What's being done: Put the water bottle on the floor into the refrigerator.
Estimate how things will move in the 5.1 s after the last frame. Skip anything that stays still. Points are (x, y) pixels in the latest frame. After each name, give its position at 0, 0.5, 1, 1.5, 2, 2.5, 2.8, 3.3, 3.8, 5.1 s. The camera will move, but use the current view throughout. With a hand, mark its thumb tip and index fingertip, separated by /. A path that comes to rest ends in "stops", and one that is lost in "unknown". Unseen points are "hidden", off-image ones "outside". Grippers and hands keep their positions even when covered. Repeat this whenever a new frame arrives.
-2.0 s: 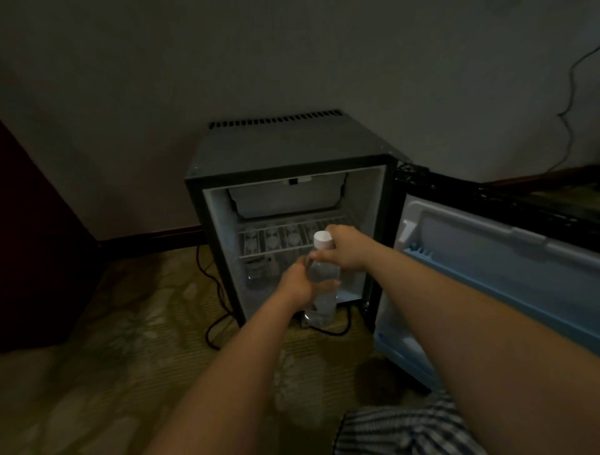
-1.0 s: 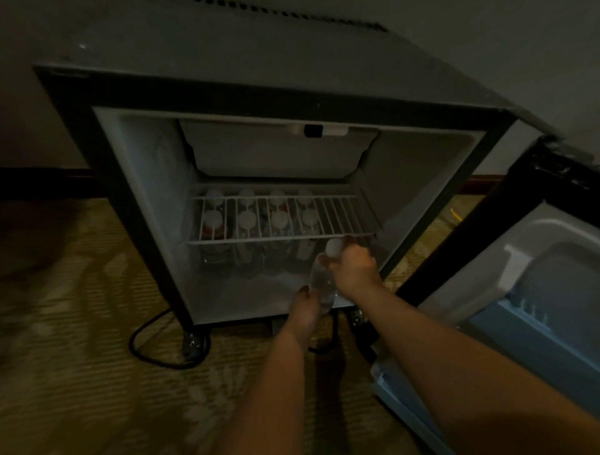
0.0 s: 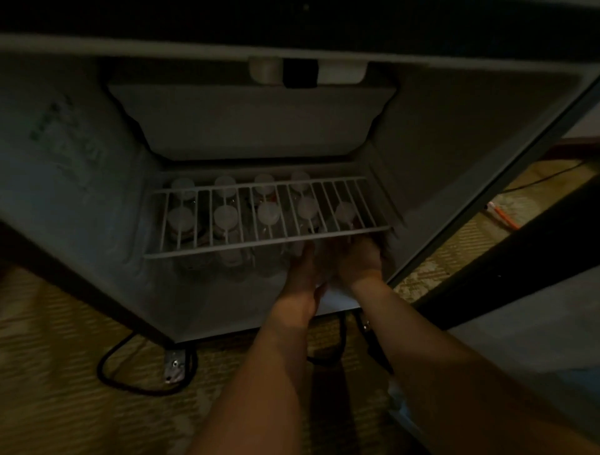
clear water bottle with white cap: (336, 242) (332, 220) (328, 196) stops

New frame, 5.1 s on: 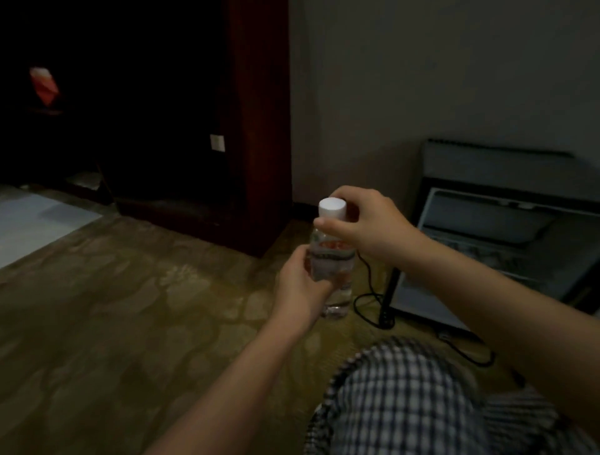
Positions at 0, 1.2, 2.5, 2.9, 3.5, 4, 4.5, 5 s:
clear water bottle with white cap: (332, 260) (526, 272) (504, 303) (507, 292) (505, 283) (514, 279) (514, 279) hidden
left hand: (348, 271)/(332, 250) (536, 280)/(524, 268) (499, 302)/(494, 302) (504, 304)/(499, 302) (497, 293)/(493, 297) (496, 286)/(500, 293) (554, 281)/(544, 294) outside
right hand: (311, 218)/(319, 213) (528, 237)/(539, 242) (504, 292)/(507, 297) unknown

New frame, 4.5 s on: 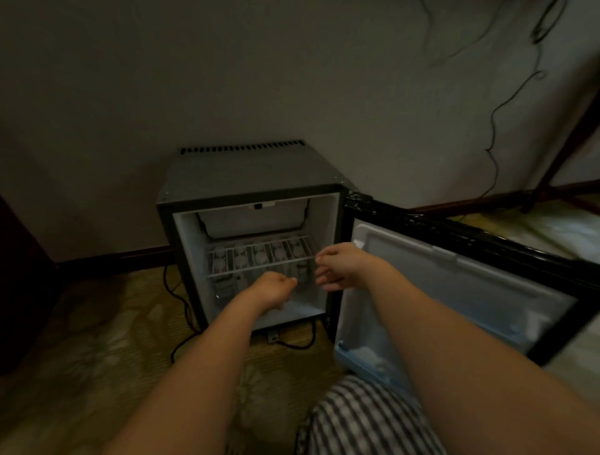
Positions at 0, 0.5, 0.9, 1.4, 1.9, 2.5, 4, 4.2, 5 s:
clear water bottle with white cap: hidden hidden outside outside outside outside (243, 226) (228, 239) (216, 245)
left hand: (296, 275)/(294, 290) (470, 336)/(443, 347) outside outside outside outside (255, 240)/(239, 229) (234, 246)/(222, 245) (222, 247)/(212, 236)
right hand: (317, 261)/(311, 262) (456, 333)/(441, 330) outside outside outside outside (224, 220)/(237, 204) (212, 237)/(220, 215) (202, 227)/(217, 218)

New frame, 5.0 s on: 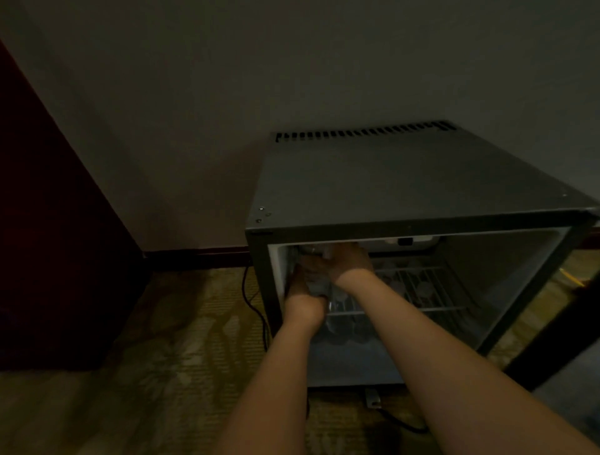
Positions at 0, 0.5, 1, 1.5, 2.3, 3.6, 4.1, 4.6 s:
left hand: (324, 282)/(309, 260) (322, 286)/(306, 268) (363, 342)/(362, 341) unknown
right hand: (300, 253)/(318, 237) (305, 252)/(319, 243) (370, 308)/(370, 308) unknown

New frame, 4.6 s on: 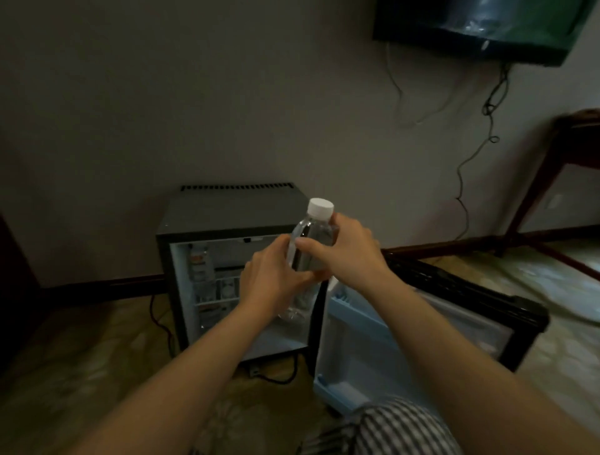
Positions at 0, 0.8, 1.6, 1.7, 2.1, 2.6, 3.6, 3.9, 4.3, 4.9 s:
clear water bottle with white cap: (307, 260) (230, 270) (224, 272) stops
left hand: (332, 268)/(305, 249) (231, 279)/(229, 277) (219, 273)/(220, 276) (218, 272)/(219, 276) (223, 281)/(225, 284) (252, 301)/(249, 307) (508, 417)/(486, 394) outside outside outside
right hand: (292, 235)/(308, 220) (217, 265)/(227, 248) (218, 262)/(226, 259) (218, 260)/(227, 258) (226, 271)/(235, 261) (262, 281)/(264, 281) (528, 397)/(512, 380) outside outside outside

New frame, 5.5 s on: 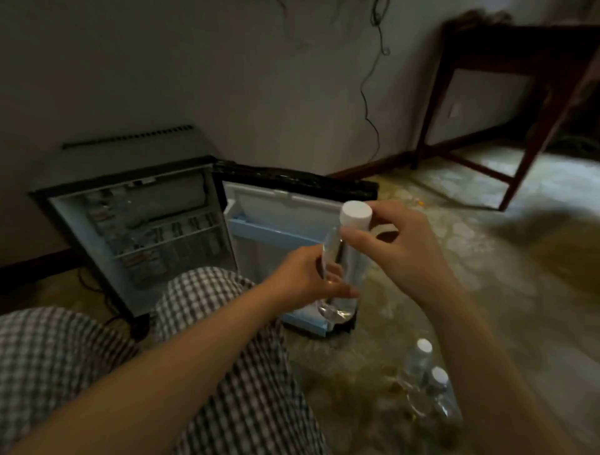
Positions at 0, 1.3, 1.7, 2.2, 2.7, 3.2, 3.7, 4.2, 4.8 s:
clear water bottle with white cap: (344, 263) (88, 210) (125, 212) (142, 213) (154, 215) stops
left hand: (358, 292)/(351, 266) (107, 221)/(102, 203) (133, 224)/(129, 219) (152, 227)/(157, 225) (157, 224)/(154, 217) (149, 226)/(152, 224) (158, 236)/(161, 243) (197, 233)/(199, 237) (356, 296)/(353, 290)
right hand: (337, 232)/(343, 213) (72, 202)/(85, 186) (115, 205)/(126, 193) (135, 210)/(142, 204) (142, 202)/(157, 203) (143, 212)/(159, 207) (164, 231)/(171, 232) (211, 215)/(216, 223) (401, 318)/(398, 315)

